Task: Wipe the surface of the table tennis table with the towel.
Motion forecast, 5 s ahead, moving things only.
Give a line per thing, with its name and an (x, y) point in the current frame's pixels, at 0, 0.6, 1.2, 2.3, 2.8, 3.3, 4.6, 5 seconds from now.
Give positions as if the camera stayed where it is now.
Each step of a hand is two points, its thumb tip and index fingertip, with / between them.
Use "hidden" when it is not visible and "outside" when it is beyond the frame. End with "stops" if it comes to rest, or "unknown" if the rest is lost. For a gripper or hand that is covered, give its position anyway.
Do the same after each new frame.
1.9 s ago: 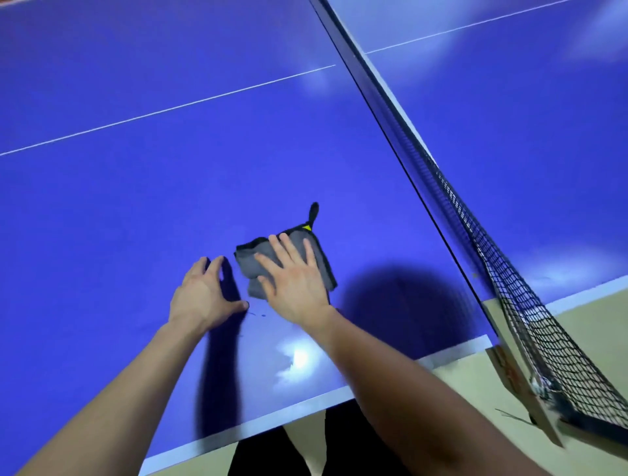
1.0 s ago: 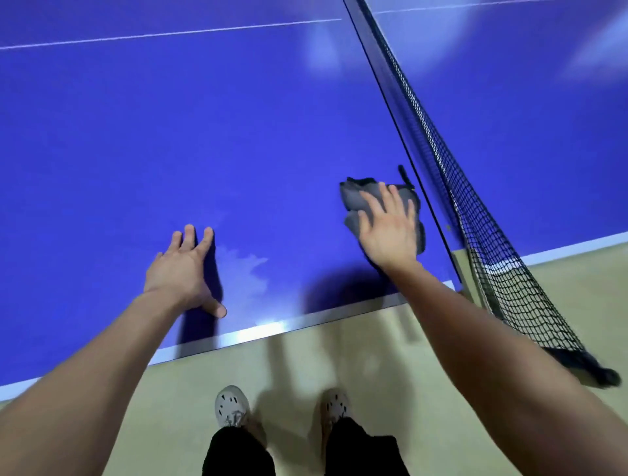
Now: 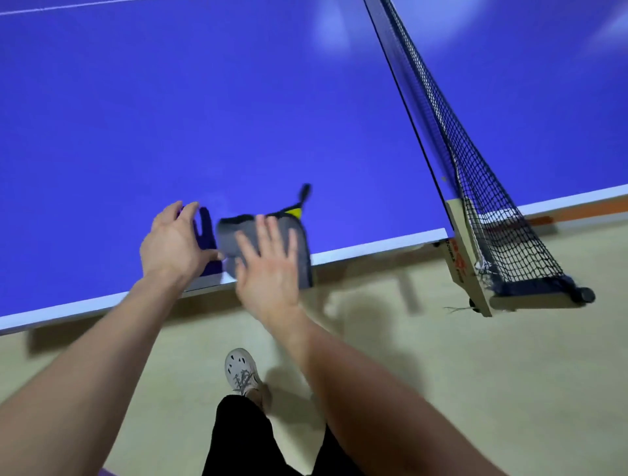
grey and yellow towel: (267, 249) (308, 257) (303, 246) (215, 41) (208, 97) (203, 78) (198, 108) (172, 26)
left hand: (221, 254)/(192, 202) (222, 293)/(201, 240) (183, 281)/(193, 243) (142, 121)/(131, 58) (139, 120)/(133, 51) (138, 120)/(133, 50) (139, 108)/(128, 55) (96, 64)/(92, 48)
right hand: (241, 259)/(243, 230) (284, 257)/(291, 231) (273, 256)/(276, 226) (189, 42)/(196, 25) (186, 113)/(182, 91) (179, 92)/(180, 72) (174, 122)/(162, 104) (148, 23)/(140, 8)

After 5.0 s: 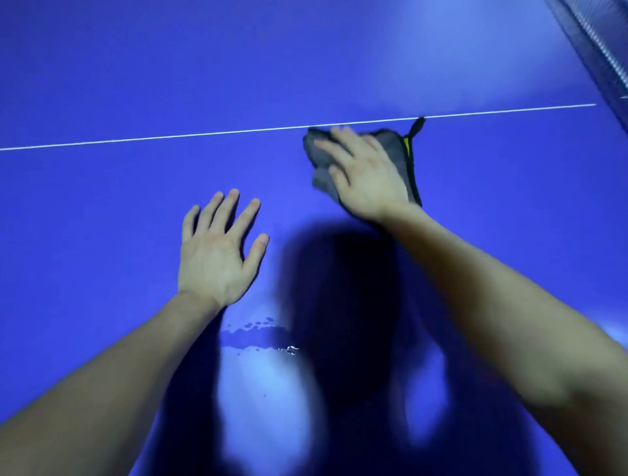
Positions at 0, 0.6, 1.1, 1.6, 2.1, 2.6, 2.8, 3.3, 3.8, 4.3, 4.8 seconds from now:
grey and yellow towel: (363, 173) (339, 154) (354, 166) (388, 249) (439, 377) (558, 471) outside outside outside outside outside
left hand: (261, 233)/(252, 201) (259, 232)/(251, 200) (261, 230)/(253, 200) (259, 331)/(247, 300) outside outside outside outside outside outside/(229, 453) outside/(233, 454)
right hand: (333, 169)/(319, 143) (311, 148)/(305, 126) (322, 159)/(314, 130) (338, 255)/(336, 220) (393, 418)/(379, 345) outside/(502, 416) outside outside outside outside outside

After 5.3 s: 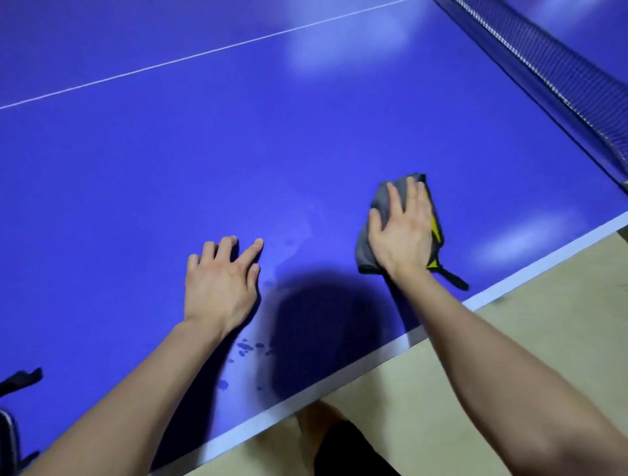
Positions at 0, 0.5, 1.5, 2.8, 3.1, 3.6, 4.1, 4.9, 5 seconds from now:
grey and yellow towel: (400, 226) (334, 176) (300, 106) (297, 60) (223, 89) (250, 150) (202, 105) (189, 118) (197, 142)
left hand: (250, 264)/(253, 245) (219, 177)/(214, 164) (197, 141)/(181, 81) (196, 142)/(182, 80) (196, 142)/(181, 80) (194, 138)/(154, 89) (168, 182)/(121, 140) stops
right hand: (373, 209)/(391, 185) (303, 172)/(316, 146) (281, 94)/(303, 67) (288, 47)/(304, 27) (208, 80)/(202, 59) (224, 152)/(217, 121) (177, 104)/(167, 83) (165, 126)/(138, 107) (192, 167)/(158, 154)

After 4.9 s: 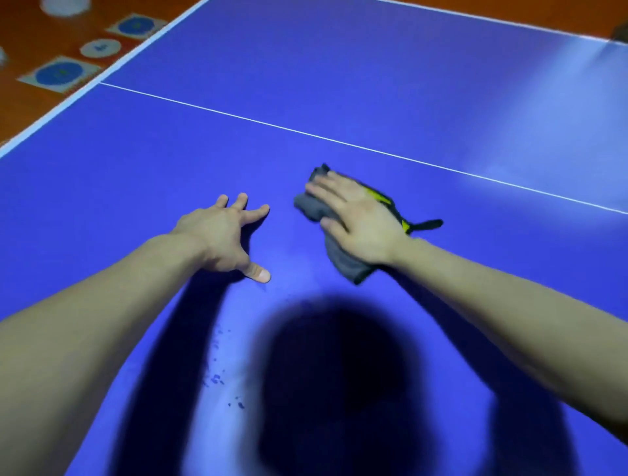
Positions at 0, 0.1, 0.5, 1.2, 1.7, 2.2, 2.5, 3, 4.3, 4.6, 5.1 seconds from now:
grey and yellow towel: (351, 222) (340, 261) (343, 209) (289, 373) (292, 402) outside outside outside outside outside outside
left hand: (275, 279)/(269, 197) (275, 279)/(270, 198) (274, 278)/(268, 200) (189, 416)/(196, 296) (191, 410)/(197, 294) (178, 425)/(175, 337) outside/(111, 462) outside outside outside outside
right hand: (321, 217)/(310, 182) (312, 285)/(291, 246) (317, 202)/(313, 168) (253, 381)/(231, 340) (266, 394)/(238, 359) outside/(262, 448) outside outside outside outside outside

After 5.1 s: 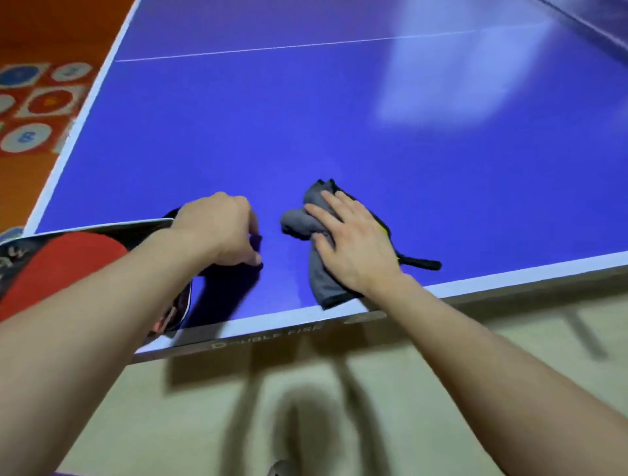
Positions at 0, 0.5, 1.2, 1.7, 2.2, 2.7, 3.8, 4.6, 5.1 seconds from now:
grey and yellow towel: (339, 242) (364, 200) (310, 169) (311, 148) (334, 101) (339, 60) (408, 63) (368, 138) (473, 138)
left hand: (270, 263)/(259, 229) (253, 218)/(246, 144) (253, 214)/(246, 142) (243, 144)/(239, 129) (258, 112)/(250, 77) (255, 117)/(250, 70) (256, 115)/(252, 66) (258, 116)/(232, 77) (257, 142)/(251, 114)
right hand: (318, 231)/(314, 204) (347, 185)/(350, 163) (296, 164)/(289, 145) (297, 147)/(282, 135) (324, 94)/(314, 85) (325, 49)/(329, 48) (397, 54)/(408, 56) (352, 143)/(360, 132) (460, 128)/(468, 122)

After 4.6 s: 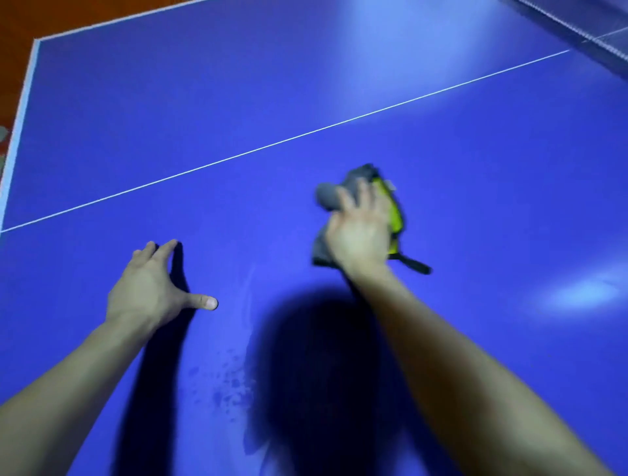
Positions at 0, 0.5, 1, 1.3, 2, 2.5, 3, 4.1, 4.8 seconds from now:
grey and yellow towel: (360, 219) (523, 281) (338, 407) outside outside outside outside outside outside
black paddle case with red paddle: outside outside outside outside outside outside outside (117, 448) (134, 397)
left hand: (227, 306)/(177, 237) (236, 356)/(216, 302) outside/(190, 399) outside/(196, 396) outside/(197, 401) outside outside outside outside
right hand: (343, 229)/(349, 211) (506, 273)/(509, 250) (323, 407)/(320, 365) outside outside outside outside outside outside

